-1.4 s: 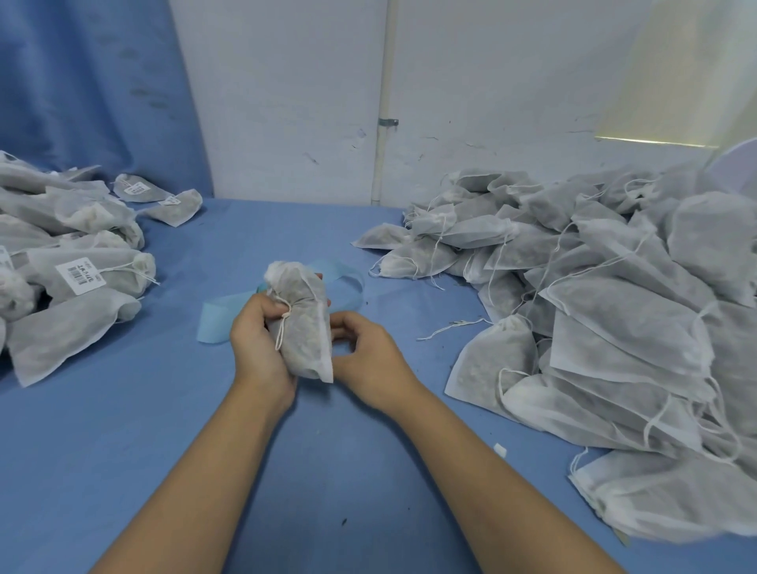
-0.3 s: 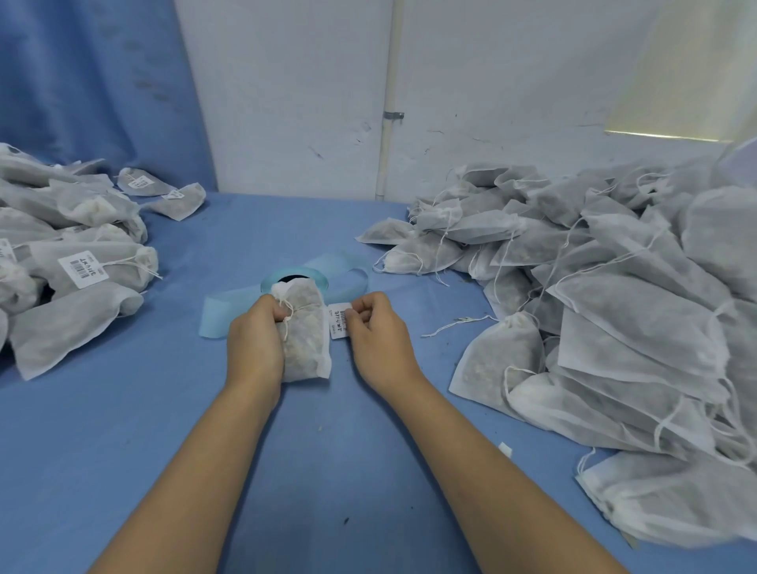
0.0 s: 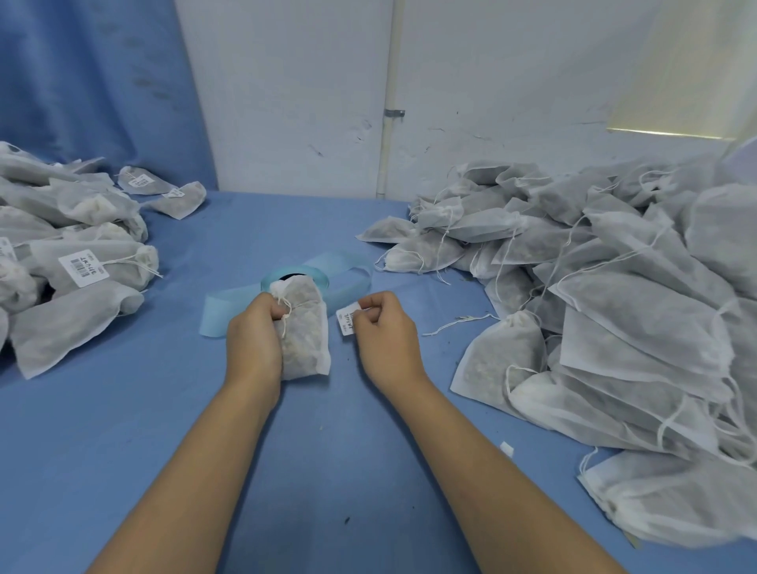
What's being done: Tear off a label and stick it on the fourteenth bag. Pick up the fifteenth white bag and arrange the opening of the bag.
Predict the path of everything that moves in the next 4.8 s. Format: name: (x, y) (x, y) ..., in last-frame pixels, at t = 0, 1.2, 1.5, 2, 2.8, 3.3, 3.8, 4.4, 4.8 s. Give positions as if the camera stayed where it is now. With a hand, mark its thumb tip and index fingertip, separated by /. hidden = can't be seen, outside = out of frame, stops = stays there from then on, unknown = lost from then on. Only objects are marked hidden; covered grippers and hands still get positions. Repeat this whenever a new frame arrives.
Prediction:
white drawstring bag: (303, 328) (344, 299) (348, 299) (362, 305) (400, 290) (79, 154) hidden hidden hidden
white barcode label: (349, 318) (390, 316) (384, 319) (370, 337) (401, 311) hidden hidden hidden hidden
white drawstring bag: (498, 361) (498, 361) (498, 361) (498, 361) (498, 361) (498, 361) (535, 346) (449, 327) (410, 321)
left hand: (287, 311)/(288, 308) (344, 295)/(325, 280) (351, 296)/(333, 283) (360, 295)/(359, 278) (389, 309)/(395, 305) (321, 247)/(288, 229) (390, 297)/(402, 287) (385, 321)/(401, 313) (390, 313)/(384, 304)
right hand: (362, 309)/(356, 303) (395, 314)/(396, 318) (391, 314)/(391, 317) (366, 323)/(383, 296) (413, 296)/(404, 301) (402, 318)/(405, 300) (452, 309)/(442, 295) (443, 338)/(428, 280) (410, 340)/(394, 261)

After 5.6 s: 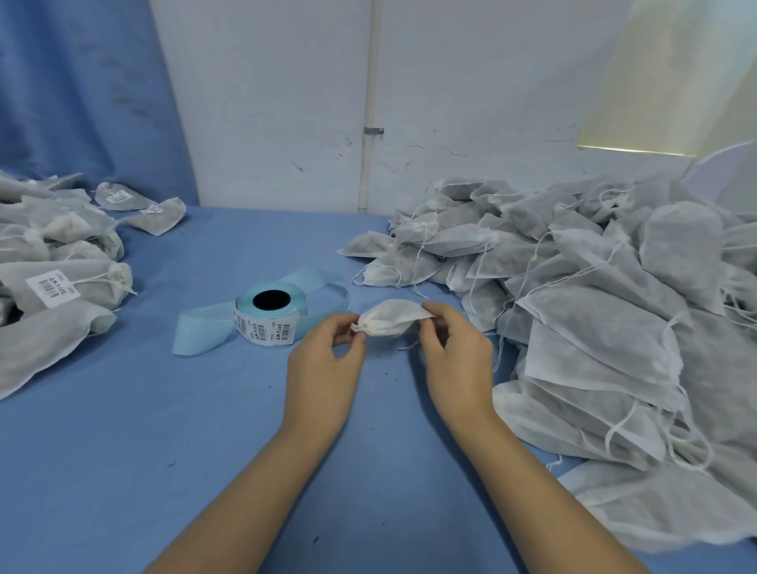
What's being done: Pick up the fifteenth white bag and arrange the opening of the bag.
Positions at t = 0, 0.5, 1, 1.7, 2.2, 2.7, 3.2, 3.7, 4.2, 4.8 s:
white drawstring bag: (393, 317) (389, 313) (397, 310) (394, 307) (363, 298) (373, 285) (388, 335) (394, 345) (389, 340) (388, 341)
left hand: (358, 330)/(362, 316) (360, 334)/(371, 335) (377, 353)/(395, 324) (368, 339)/(370, 347) (376, 348)/(374, 350) (382, 321)/(399, 316) (399, 344)/(407, 348) (378, 330)/(385, 341) (397, 354)/(399, 363) (398, 347)/(398, 355)
right hand: (428, 317)/(421, 299) (388, 329)/(417, 301) (391, 341)/(380, 341) (408, 325)/(402, 328) (393, 336)/(388, 337) (405, 315)/(407, 284) (420, 314)/(422, 303) (403, 319)/(404, 316) (408, 325)/(406, 315) (403, 317)/(405, 311)

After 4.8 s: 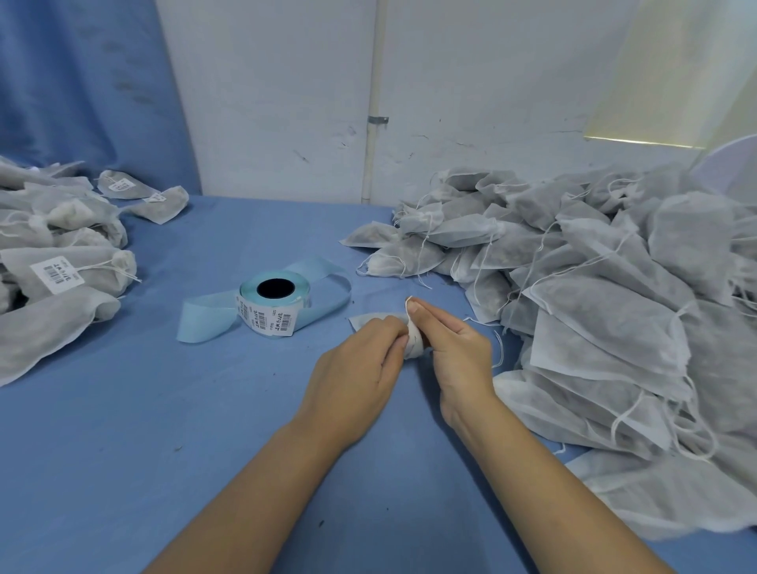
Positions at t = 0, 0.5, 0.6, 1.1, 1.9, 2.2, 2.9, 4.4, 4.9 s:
white drawstring bag: (394, 328) (400, 342) (399, 344) (389, 333) (380, 340) (377, 320) (370, 310) stops
left hand: (402, 335)/(402, 344) (392, 336)/(398, 345) (391, 337)/(398, 346) (393, 336)/(405, 342) (367, 310)/(370, 316) (368, 310)/(377, 315) (385, 324)/(393, 328) (368, 323)/(373, 328) (343, 359)/(367, 332)
right hand: (408, 306)/(410, 299) (395, 316)/(395, 307) (393, 320)/(392, 307) (389, 329)/(383, 318) (366, 331)/(368, 335) (375, 331)/(385, 332) (404, 316)/(404, 318) (409, 330)/(413, 312) (415, 318)/(417, 292)

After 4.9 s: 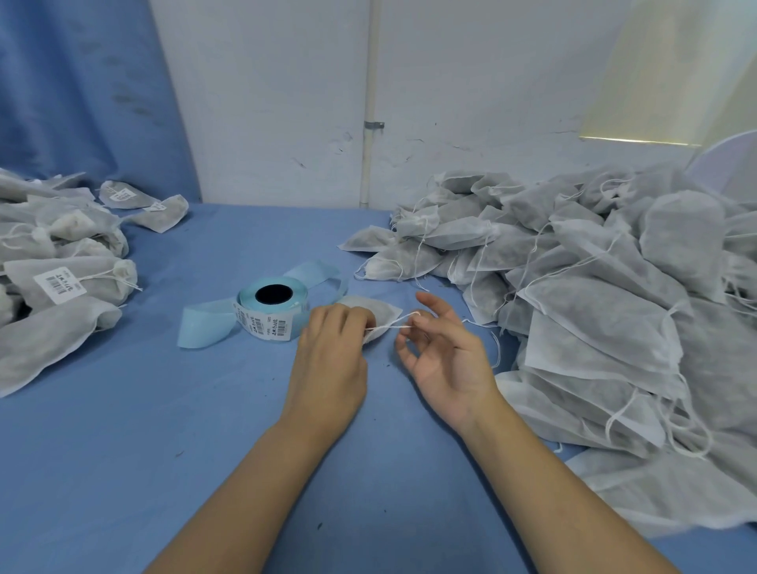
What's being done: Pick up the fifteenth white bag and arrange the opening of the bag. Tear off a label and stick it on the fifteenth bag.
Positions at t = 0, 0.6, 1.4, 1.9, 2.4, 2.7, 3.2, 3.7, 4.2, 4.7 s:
white drawstring bag: (368, 318) (334, 316) (355, 321) (338, 314) (303, 366) (305, 370) (319, 366) stops
blue roll of labels: (272, 309) (272, 309) (272, 309) (272, 309) (272, 309) (272, 309) (294, 306) stops
left hand: (341, 363)/(364, 336) (294, 309)/(299, 286) (363, 298)/(325, 283) (339, 295)/(336, 288) (294, 360)/(292, 348) (299, 368)/(300, 358) (313, 354)/(335, 337) (312, 358)/(332, 327) (318, 361)/(339, 325) (313, 365)/(340, 326)
right hand: (410, 322)/(413, 295) (367, 336)/(371, 334) (377, 322)/(386, 328) (354, 337)/(356, 335) (346, 327)/(337, 280) (322, 324)/(320, 300) (388, 301)/(381, 300) (374, 298)/(374, 277) (338, 329)/(330, 308) (341, 319)/(355, 315)

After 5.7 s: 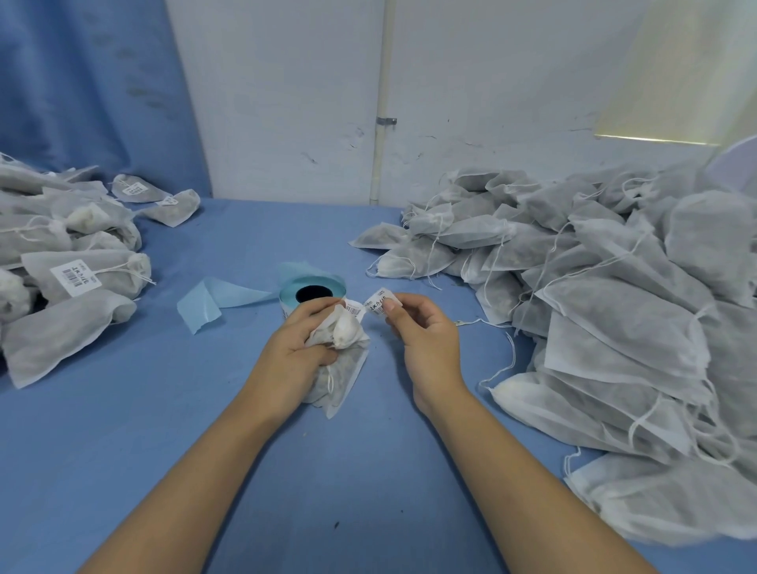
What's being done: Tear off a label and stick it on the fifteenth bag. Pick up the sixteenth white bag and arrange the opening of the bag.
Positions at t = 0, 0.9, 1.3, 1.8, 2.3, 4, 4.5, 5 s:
white drawstring bag: (336, 357) (337, 337) (337, 315) (346, 317) (378, 299) hidden hidden hidden
white barcode label: (381, 302) (403, 315) (351, 348) (357, 344) (381, 325) hidden hidden hidden
white drawstring bag: (627, 323) (627, 323) (627, 323) (627, 323) (627, 323) (630, 314) (463, 292) (442, 299)
left hand: (331, 355)/(351, 306) (339, 326)/(339, 277) (340, 301)/(342, 298) (350, 292)/(353, 295) (370, 328)/(376, 317) (618, 331)/(638, 310) (443, 309)/(470, 291) (412, 331)/(410, 300)
right hand: (384, 300)/(384, 296) (400, 314)/(406, 310) (353, 335)/(362, 336) (354, 329)/(371, 316) (389, 306)/(384, 310) unknown

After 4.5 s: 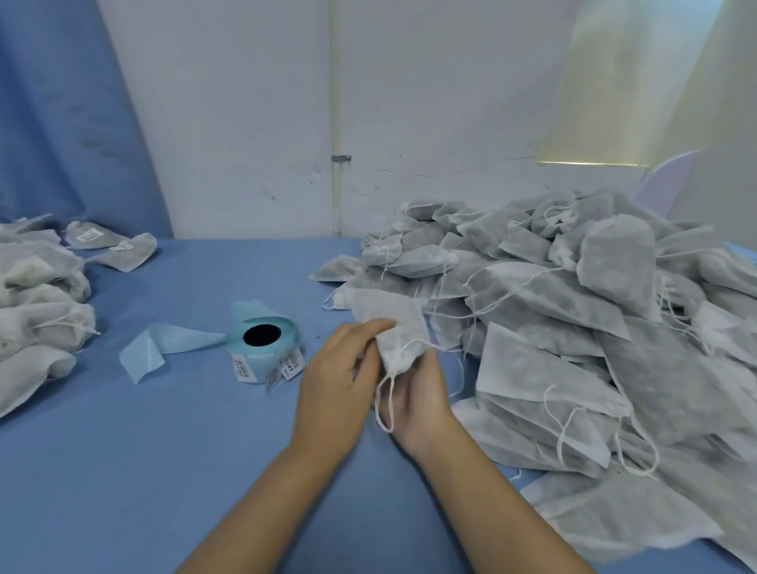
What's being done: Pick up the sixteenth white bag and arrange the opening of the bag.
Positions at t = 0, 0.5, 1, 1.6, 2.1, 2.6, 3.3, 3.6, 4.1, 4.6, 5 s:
white drawstring bag: (394, 325) (380, 332) (389, 329) (345, 337) (350, 345) (359, 335) (341, 311) (342, 349) (362, 363) (369, 358) (372, 357)
left hand: (379, 342)/(403, 323) (354, 366)/(350, 335) (346, 358)/(343, 333) (343, 376)/(366, 356) (358, 387)/(373, 377) (338, 367)/(343, 377) (335, 355)/(351, 345) (339, 362)/(360, 363) (336, 359)/(344, 372) (339, 362)/(349, 372) (345, 362)/(354, 366)

